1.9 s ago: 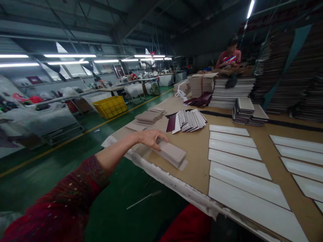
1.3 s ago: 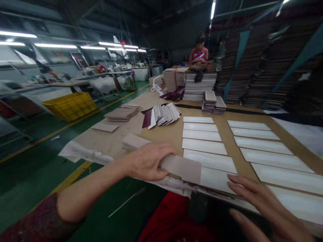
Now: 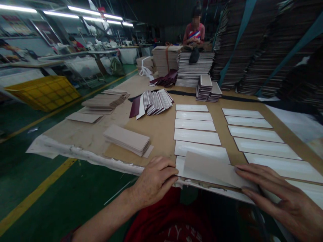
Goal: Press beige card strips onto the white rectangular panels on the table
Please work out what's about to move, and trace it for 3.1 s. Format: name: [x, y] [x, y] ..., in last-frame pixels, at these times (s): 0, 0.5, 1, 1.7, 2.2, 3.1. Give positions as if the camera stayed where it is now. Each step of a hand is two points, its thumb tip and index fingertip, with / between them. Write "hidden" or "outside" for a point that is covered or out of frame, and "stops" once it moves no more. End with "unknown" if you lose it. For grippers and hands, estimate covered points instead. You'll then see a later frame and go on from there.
beige card strip: [217, 171] [205, 171] [204, 170] [203, 170] [203, 170] [200, 169]
right hand: [246, 193]/[237, 171] [234, 186]/[223, 165] [231, 187]/[221, 166] [231, 187]/[220, 166] [229, 185]/[218, 166] [230, 182]/[217, 166]

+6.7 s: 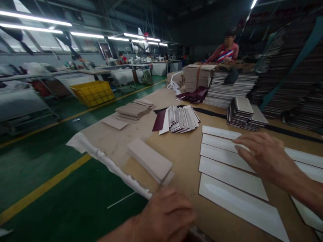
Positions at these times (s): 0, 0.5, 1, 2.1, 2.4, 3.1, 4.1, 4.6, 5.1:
beige card strip: [149, 158] [156, 163] [154, 163] outside outside [292, 207] [274, 218] [239, 226] [234, 222]
white rectangular panel: [238, 204] [238, 204] [238, 204] [238, 204] [238, 204] [238, 204] [238, 229] [233, 227] [231, 223]
left hand: [188, 219]/[199, 216] [150, 170]/[162, 156] [150, 172]/[160, 159] outside/[241, 228] [198, 207]/[204, 191] [197, 206]/[205, 192] [191, 214]/[197, 193] [196, 213]/[199, 192] [195, 211]/[199, 191]

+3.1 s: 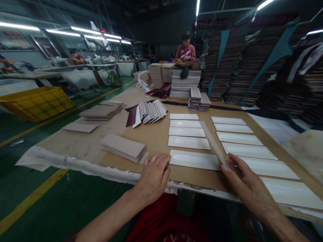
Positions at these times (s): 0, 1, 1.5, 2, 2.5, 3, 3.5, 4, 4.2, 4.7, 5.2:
beige card strip: [214, 145] [206, 154] [192, 169] [190, 168] [189, 168] [188, 168] [188, 168] [187, 168] [186, 167] [192, 169] [189, 174]
white rectangular panel: [195, 160] [191, 170] [189, 170] [188, 169] [188, 169] [189, 170] [189, 170] [188, 170] [187, 169] [192, 171] [188, 176]
left hand: [167, 169]/[172, 158] [162, 173]/[165, 159] [165, 172]/[167, 158] [165, 171]/[167, 158] [164, 170]/[167, 158] [165, 169]/[170, 163] [165, 170]/[170, 164] [165, 170]/[170, 164] [167, 170]/[172, 166] [176, 187]/[176, 166] [171, 186]/[173, 164]
right hand: [223, 164]/[227, 154] [224, 176]/[219, 161] [215, 178]/[208, 166] [212, 177]/[205, 165] [211, 177]/[204, 165] [211, 176]/[204, 166] [212, 178]/[204, 167] [212, 180]/[204, 169] [205, 183]/[203, 172] [219, 185]/[213, 169] [215, 190]/[203, 177]

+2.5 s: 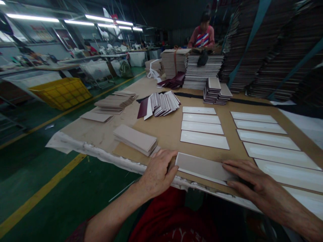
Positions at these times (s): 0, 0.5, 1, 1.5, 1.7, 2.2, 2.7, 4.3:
beige card strip: [204, 167] [202, 167] [203, 168] [201, 167] [201, 167] [207, 169] [202, 174] [225, 84]
white rectangular panel: [202, 169] [203, 169] [204, 169] [203, 168] [203, 167] [209, 170] [206, 176] [225, 85]
left hand: [176, 166]/[180, 154] [177, 166]/[183, 159] [177, 166]/[182, 161] [177, 166]/[183, 161] [179, 167]/[184, 163] [188, 185]/[188, 163] [183, 183]/[186, 161] unknown
right hand: [230, 180]/[221, 165] [230, 179]/[220, 167] [231, 182]/[220, 168] [230, 184]/[220, 170] [221, 186]/[219, 173] [239, 191]/[232, 172] [233, 195]/[219, 179] [228, 102]/[224, 97]

